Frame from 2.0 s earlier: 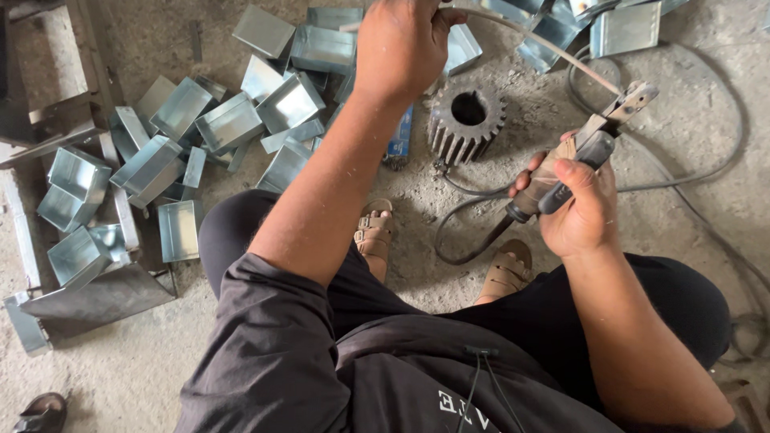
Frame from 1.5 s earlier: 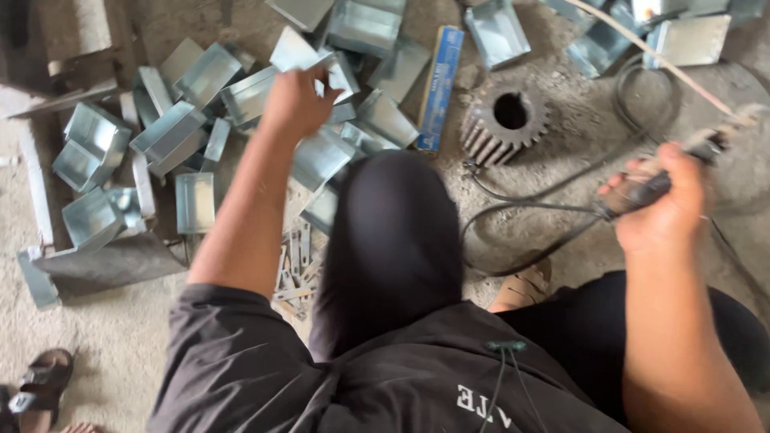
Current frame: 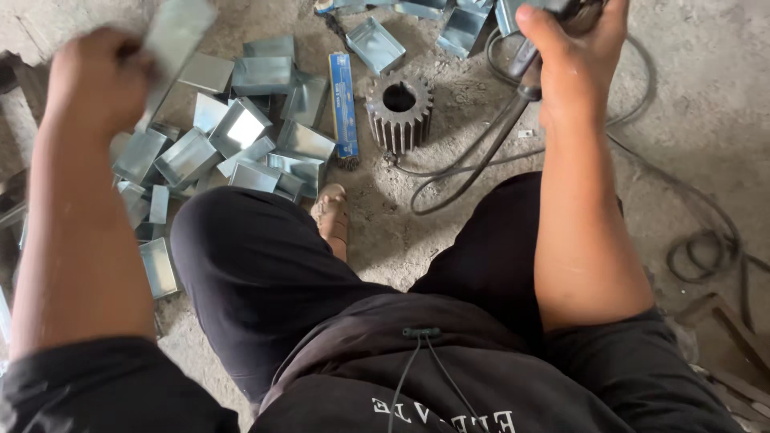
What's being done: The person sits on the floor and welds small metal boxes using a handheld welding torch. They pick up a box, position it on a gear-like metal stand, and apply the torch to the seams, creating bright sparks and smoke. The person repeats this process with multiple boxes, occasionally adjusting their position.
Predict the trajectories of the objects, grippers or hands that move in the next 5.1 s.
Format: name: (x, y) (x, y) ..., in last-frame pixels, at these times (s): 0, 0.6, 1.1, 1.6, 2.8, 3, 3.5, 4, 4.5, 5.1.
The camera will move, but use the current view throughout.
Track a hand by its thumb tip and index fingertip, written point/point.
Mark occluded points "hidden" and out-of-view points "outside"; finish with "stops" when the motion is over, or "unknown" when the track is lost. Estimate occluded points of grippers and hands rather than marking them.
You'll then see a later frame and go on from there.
welding electrode holder with rod: (547, 36) (580, 10) (543, 15) (530, 45) (524, 68) (523, 69) (529, 74) (532, 80) (532, 94) (552, 36)
small galvanized metal box: (176, 42) (396, 75) (391, 65) (394, 74) (390, 49) (391, 48) stops
left hand: (149, 68)/(145, 62) (370, 80)/(384, 74) (396, 94)/(402, 91) (376, 64)/(381, 61) (362, 64)/(374, 45) (364, 61)/(377, 43) (372, 57)/(378, 36) (369, 56)/(380, 34) (372, 54)/(381, 32) (374, 60)/(381, 39)
right hand: (530, 21)/(570, 1) (545, 8)/outside (509, 30)/(540, 22) (501, 58)/(531, 55) (502, 61)/(522, 68) (505, 60)/(524, 67) (513, 61)/(526, 71) (516, 65)/(528, 78) (525, 68)/(531, 87) (526, 47)/(551, 36)

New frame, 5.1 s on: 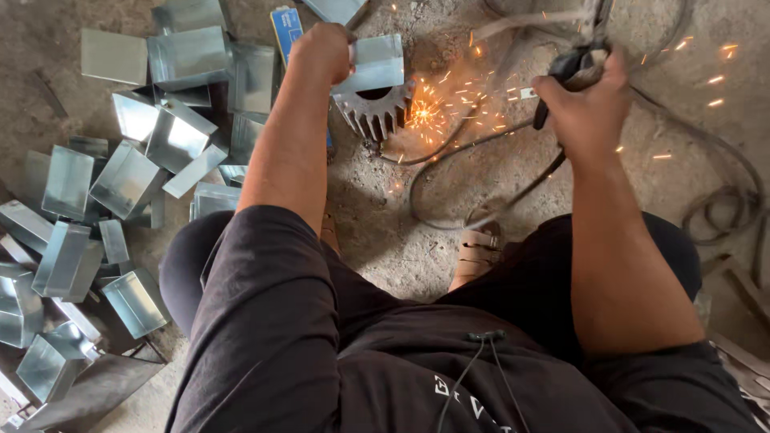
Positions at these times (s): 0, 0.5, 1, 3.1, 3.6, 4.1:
welding electrode holder with rod: (575, 66) (581, 109) (560, 115) (551, 120) (551, 116) (582, 106)
left hand: (346, 75)/(352, 44) (342, 67)/(347, 44) (340, 37)/(337, 50) unknown
right hand: (542, 80)/(574, 64) (544, 143)/(588, 111) (523, 149)/(555, 99) (522, 152)/(552, 118) (521, 146)/(548, 111) (541, 131)/(587, 113)

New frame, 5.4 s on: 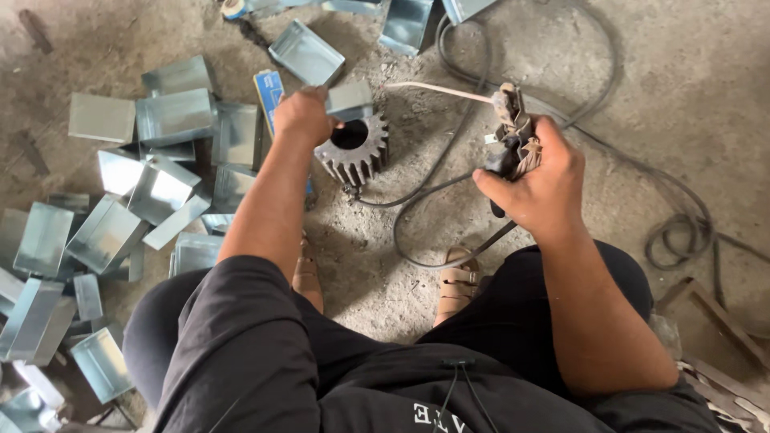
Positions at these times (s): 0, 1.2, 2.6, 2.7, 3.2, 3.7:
small galvanized metal box: (348, 100) (357, 122) (355, 132) (341, 131) (332, 134) (354, 121)
left hand: (328, 116)/(322, 98) (328, 121)/(332, 109) (324, 147)/(331, 127) (321, 157)/(332, 145) (310, 147)/(304, 152) (336, 128)/(348, 99)
right hand: (480, 170)/(515, 140) (476, 163)/(498, 134) (484, 158)/(519, 135) stops

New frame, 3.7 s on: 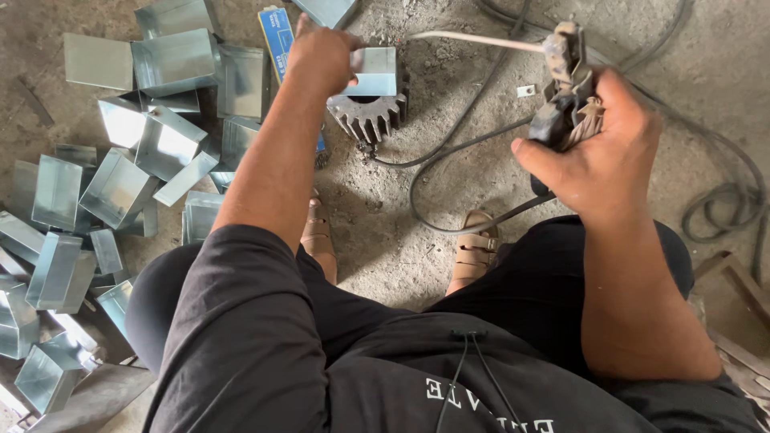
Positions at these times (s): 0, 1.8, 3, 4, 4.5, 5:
small galvanized metal box: (368, 71) (366, 66) (358, 49) (368, 74) stops
left hand: (347, 78)/(362, 45) (345, 74)/(334, 36) (335, 63)/(334, 42) (333, 71)/(355, 61) (330, 70)/(356, 63) (326, 71)/(357, 56)

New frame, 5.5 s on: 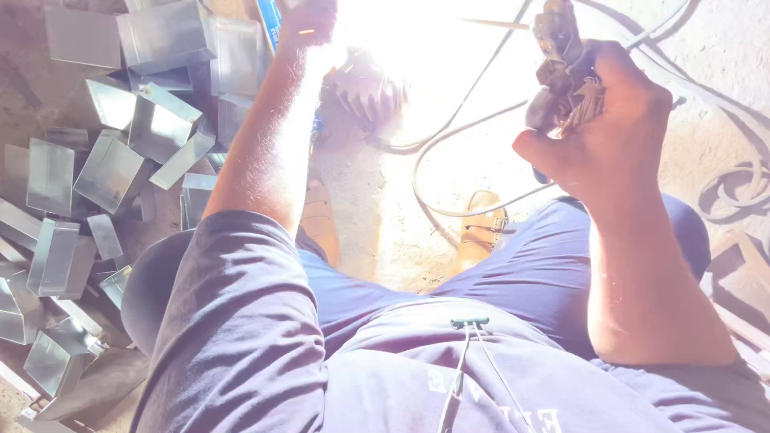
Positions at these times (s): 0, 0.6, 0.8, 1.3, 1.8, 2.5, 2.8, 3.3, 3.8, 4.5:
welding electrode holder with rod: (557, 82) (569, 70) (588, 60) (628, 59) (646, 53) (574, 35) (552, 42) (558, 63) (549, 64) (560, 60)
small galvanized metal box: (364, 46) (363, 45) (362, 64) (364, 101) hidden hidden hidden hidden hidden hidden
small galvanized metal box: (199, 198) (199, 198) (199, 198) (199, 198) (199, 198) (199, 198) (199, 198) (212, 227) (227, 216) (299, 85)
left hand: (322, 48)/(352, 28) (328, 46)/(347, 36) (329, 55)/(345, 31) (333, 114)/(347, 80) outside (277, 175)/(272, 165) (284, 182)/(268, 153) (250, 186)/(222, 179) (245, 198)/(235, 186) (265, 84)/(246, 17)
right hand: (527, 124)/(555, 91) (530, 110)/(580, 78) (534, 87)/(596, 69) (574, 69)/(626, 38) (596, 63)/(650, 37) (531, 65)/(577, 34) (514, 73)/(558, 38) (507, 93)/(556, 69) (498, 95)/(546, 59) (508, 85)/(559, 56)

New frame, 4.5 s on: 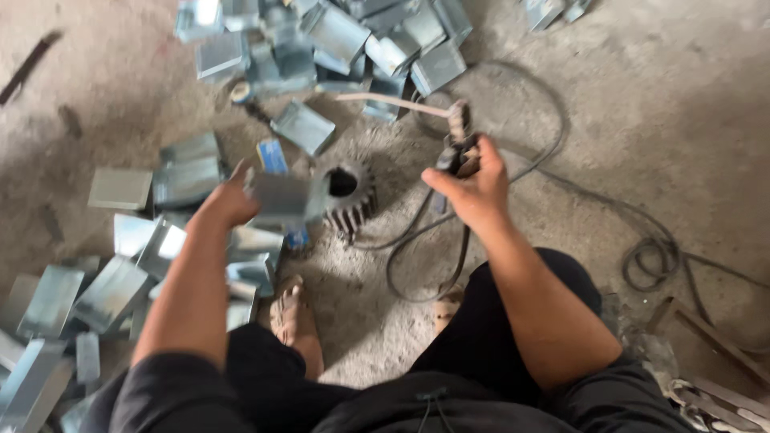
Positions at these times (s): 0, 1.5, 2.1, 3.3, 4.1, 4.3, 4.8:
welding electrode holder with rod: (455, 154) (445, 161) (440, 161) (450, 154) (462, 150) (453, 150) (447, 155)
small galvanized metal box: (286, 198) (309, 157) (307, 151) (314, 153) (316, 147) (321, 148) (326, 150)
left hand: (259, 201)/(247, 157) (304, 181)/(306, 157) (307, 176)/(293, 149) (310, 176)/(291, 145) (301, 162)/(308, 151) (314, 165)/(319, 141) (308, 168)/(325, 158)
right hand: (426, 171)/(455, 152) (425, 191)/(441, 139) (420, 191)/(439, 141) (427, 179)/(449, 133) (437, 175)/(459, 135) (432, 176)/(451, 135) (427, 182)/(445, 136)

